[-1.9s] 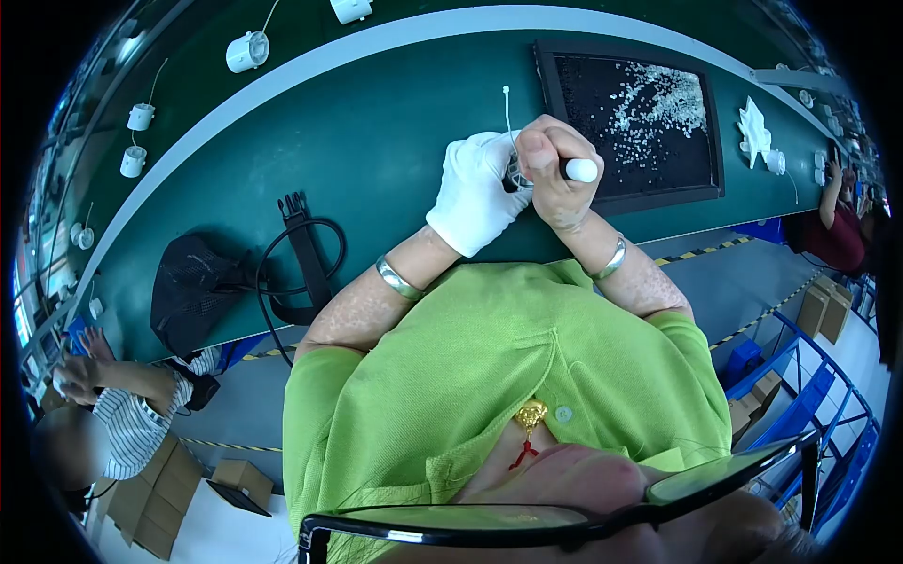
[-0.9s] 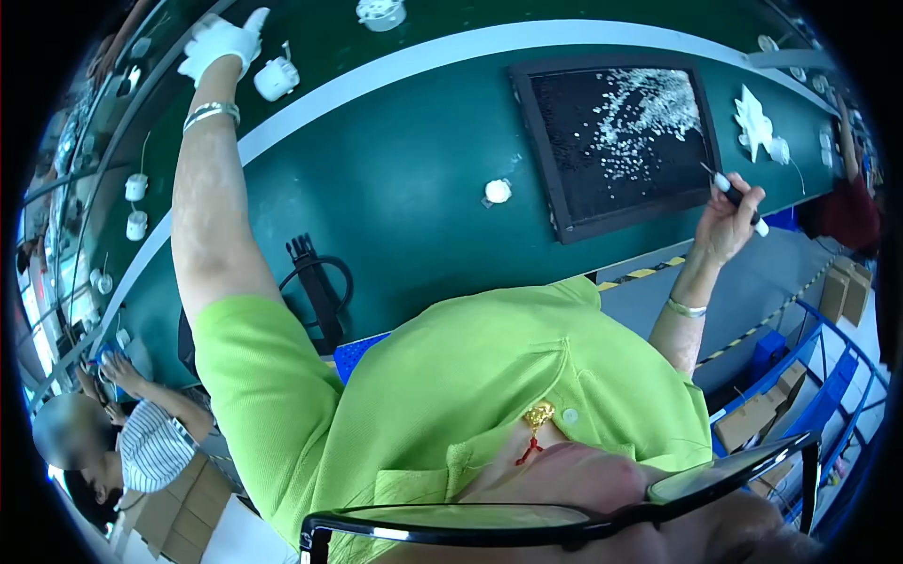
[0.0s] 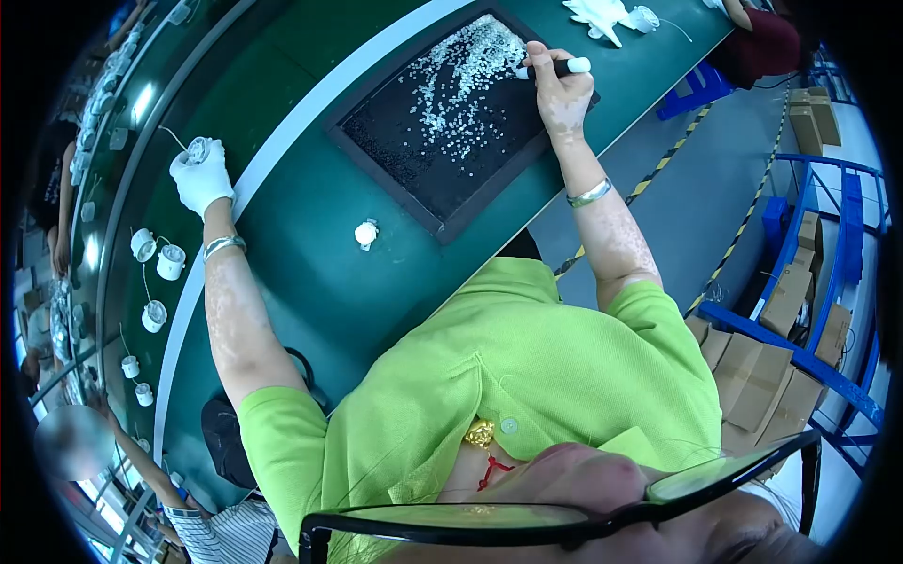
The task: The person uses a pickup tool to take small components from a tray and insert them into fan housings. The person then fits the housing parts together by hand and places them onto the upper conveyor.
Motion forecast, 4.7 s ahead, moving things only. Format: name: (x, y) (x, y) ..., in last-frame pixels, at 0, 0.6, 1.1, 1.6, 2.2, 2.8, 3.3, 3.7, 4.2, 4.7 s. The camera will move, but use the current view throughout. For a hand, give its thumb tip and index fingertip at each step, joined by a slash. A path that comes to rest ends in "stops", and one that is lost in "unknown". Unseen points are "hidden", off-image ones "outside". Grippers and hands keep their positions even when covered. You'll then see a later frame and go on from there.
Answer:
black and white pickup tool: (553, 69) (546, 66) (547, 72) (537, 68) (481, 109) (375, 176) (355, 220) (355, 226) (535, 107) (573, 64)
white fan housing with wire: (198, 152) (314, 199) (315, 195) (317, 194) (372, 229) (368, 233) (362, 245) (367, 248) (236, 256) (158, 266)
white fan housing with wire: hidden hidden hidden (300, 24) (300, 24) (300, 24) (300, 24) (300, 24) (300, 24) (301, 71)
left hand: (214, 140)/(186, 158) (336, 197)/(292, 184) (339, 199)/(299, 179) (340, 198)/(301, 179) (392, 239)/(356, 209) (387, 235)/(357, 210) (379, 241)/(355, 220) (385, 239)/(358, 213) (183, 177)/(166, 197) (235, 99)/(212, 93)
right hand: (531, 47)/(526, 63) (521, 49)/(521, 65) (533, 49)/(526, 71) (514, 49)/(515, 74) (517, 49)/(479, 111) (369, 134)/(369, 190) (314, 225)/(344, 238) (310, 241)/(341, 245) (575, 77)/(512, 103) (560, 42)/(554, 55)

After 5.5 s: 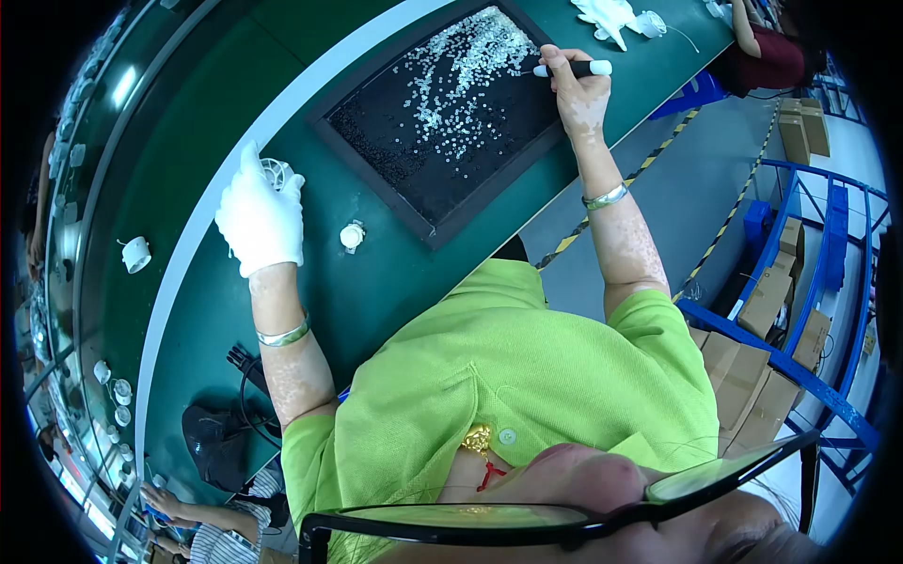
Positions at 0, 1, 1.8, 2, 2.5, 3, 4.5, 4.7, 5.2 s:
black and white pickup tool: (570, 69) (538, 79) (381, 157) (371, 166) (360, 193) (349, 199) (571, 53) stops
white fan housing with wire: (275, 176) (298, 195) (383, 200) (388, 198) (399, 205) (388, 209) (128, 291) stops
left hand: (286, 182)/(253, 153) (320, 201)/(273, 179) (378, 224)/(346, 193) (376, 222)/(345, 191) (370, 230)/(346, 200) (368, 229)/(350, 216) (283, 129)/(237, 132) (285, 127)/(240, 130) (287, 126)/(246, 125)
right hand: (545, 52)/(543, 64) (510, 60)/(513, 78) (408, 94)/(372, 167) (380, 118)/(362, 180) (313, 207)/(348, 224) (303, 210)/(331, 228) (553, 33)/(549, 43) stops

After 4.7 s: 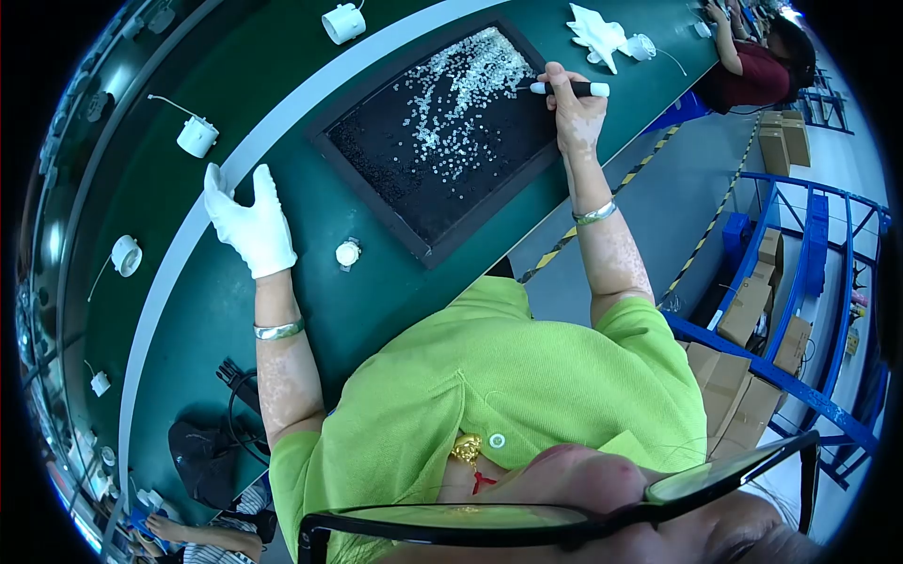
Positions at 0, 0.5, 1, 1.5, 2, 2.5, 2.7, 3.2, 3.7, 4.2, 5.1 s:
black and white pickup tool: (569, 89) (568, 92) (611, 110) (595, 102) (590, 95) (608, 106) (608, 105) (604, 107) (605, 109) (603, 109) (587, 94)
left hand: (263, 168)/(216, 169) (265, 166)/(222, 162) (270, 159)/(227, 156) (268, 159)/(227, 155) (266, 160)/(227, 155) (275, 171)/(227, 146) (637, 431)/(666, 404) (635, 514)/(642, 488) (608, 483)/(620, 479) (493, 266)/(512, 248) outside
right hand: (551, 67)/(545, 78) (546, 70)/(549, 82) (608, 83)/(588, 102) (588, 76)/(570, 101) (580, 71)/(566, 95) (619, 82)/(591, 97) (621, 80)/(590, 94) (618, 81)/(586, 94) (621, 82)/(591, 93) (623, 90)/(595, 96) (595, 77)/(569, 87)

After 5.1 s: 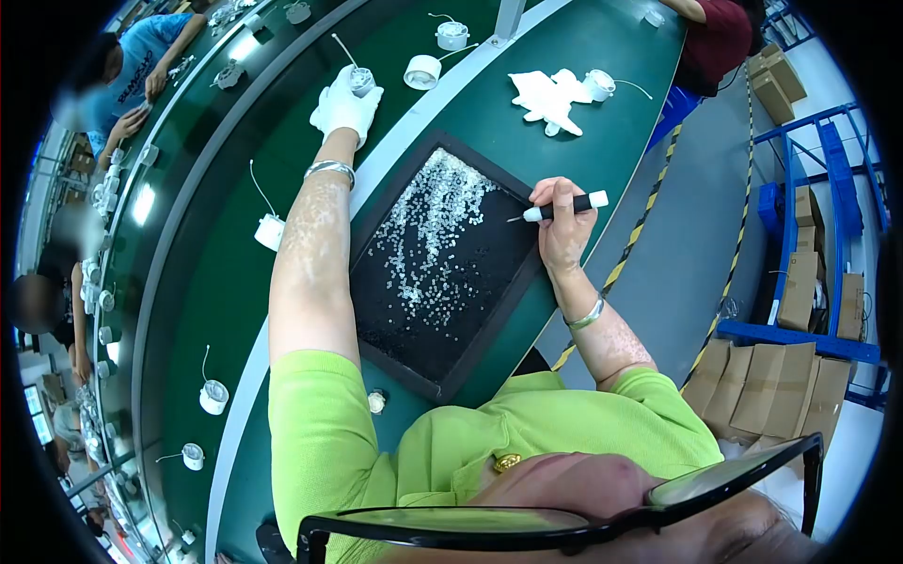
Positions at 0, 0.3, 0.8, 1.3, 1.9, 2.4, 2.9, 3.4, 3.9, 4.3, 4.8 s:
black and white pickup tool: (563, 207) (560, 204) (525, 246) (394, 407) (365, 411) (371, 424) (355, 408) (552, 190) (527, 180) (524, 188) (535, 190)
white fan housing with wire: (360, 82) (352, 96) (356, 472) (347, 454) (346, 451) (352, 447) (365, 445) (291, 441) (214, 429) stops
white fan housing with wire: (451, 35) (451, 35) (451, 35) (451, 35) (451, 35) (451, 35) (451, 35) (451, 35) (451, 35) (334, 159) (335, 262)
left hand: (385, 97)/(345, 76) (378, 104)/(340, 88) (400, 412)/(356, 390) (401, 402)/(362, 387) (391, 404)/(358, 392) (392, 407)/(370, 399) (391, 406)/(368, 398) (192, 368)/(184, 391) (215, 248)/(187, 243) (363, 148)/(328, 138) (339, 169)/(321, 151)
right hand: (564, 181)/(540, 204) (560, 177)/(538, 201) (569, 200)/(523, 248) (402, 358)/(390, 410) (352, 398)/(363, 411) (333, 431)/(359, 431) (332, 417)/(353, 427) (551, 158)/(527, 184) (500, 175)/(503, 182) (491, 182)/(496, 185) (506, 176)/(507, 192)

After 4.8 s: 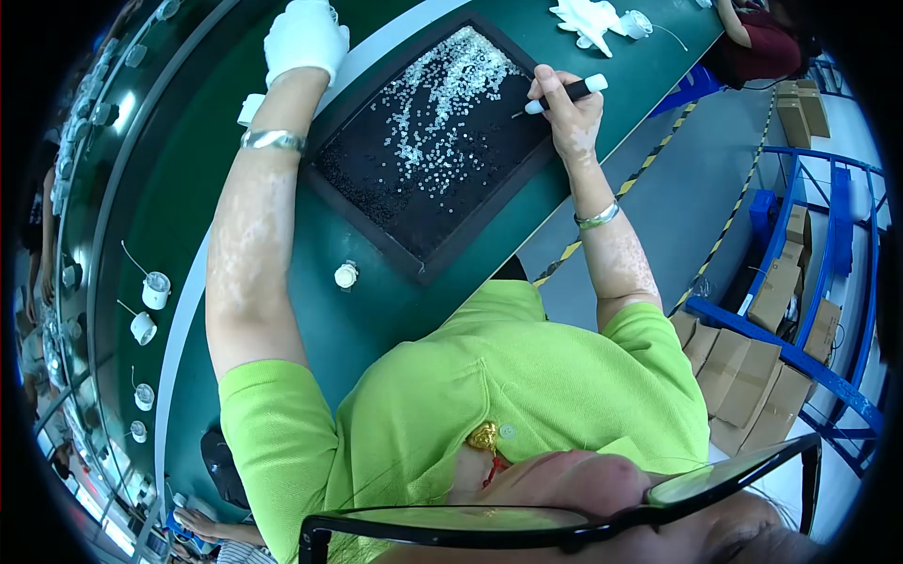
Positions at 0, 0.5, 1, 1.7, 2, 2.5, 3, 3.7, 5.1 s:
black and white pickup tool: (564, 94) (544, 93) (537, 89) (361, 204) (357, 213) (359, 236) (355, 212) (559, 69) (565, 70)
white fan housing with wire: (323, 110) (315, 273) (355, 250) (363, 243) (360, 247) (358, 256) (359, 257) hidden (167, 224)
white fan housing with wire: hidden hidden hidden (335, 22) (335, 22) (335, 22) (335, 22) (335, 22) (349, 195)
left hand: (340, 36)/(323, 17) (339, 273)/(293, 252) (375, 265)/(334, 237) (376, 251)/(348, 227) (372, 251)/(350, 231) (369, 248)/(357, 244) (376, 249)/(355, 232) (245, 93)/(214, 112) (373, 214)/(325, 190)
right hand: (536, 70)/(530, 90) (513, 77)/(514, 99) (563, 52)/(520, 89) (349, 173)/(359, 213) (337, 197)/(355, 228) (315, 251)/(349, 253) (318, 230)/(343, 249) (550, 50)/(542, 60) (552, 45)/(547, 72)

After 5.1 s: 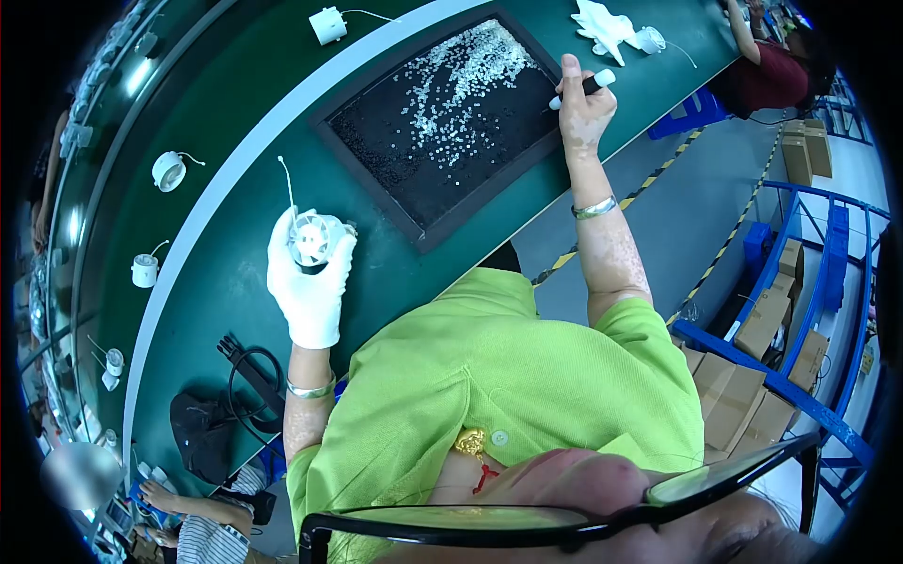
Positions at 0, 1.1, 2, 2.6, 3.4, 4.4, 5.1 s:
black and white pickup tool: (581, 90) (359, 166) (347, 218) (606, 81) (569, 68) (568, 70) (553, 68)
white fan housing with wire: (312, 237) (321, 234) hidden hidden (202, 125) stops
left hand: (347, 242)/(296, 212) (375, 228)/(342, 195) (365, 232)/(348, 218) (204, 116)/(171, 138) (358, 37)/(328, 13) outside (337, 183)/(300, 166)
right hand: (570, 61)/(560, 90) (355, 133)/(356, 184) (301, 224)/(331, 230) (616, 57)/(575, 75) (550, 47)/(544, 63) (555, 46)/(545, 69) (531, 49)/(533, 71)

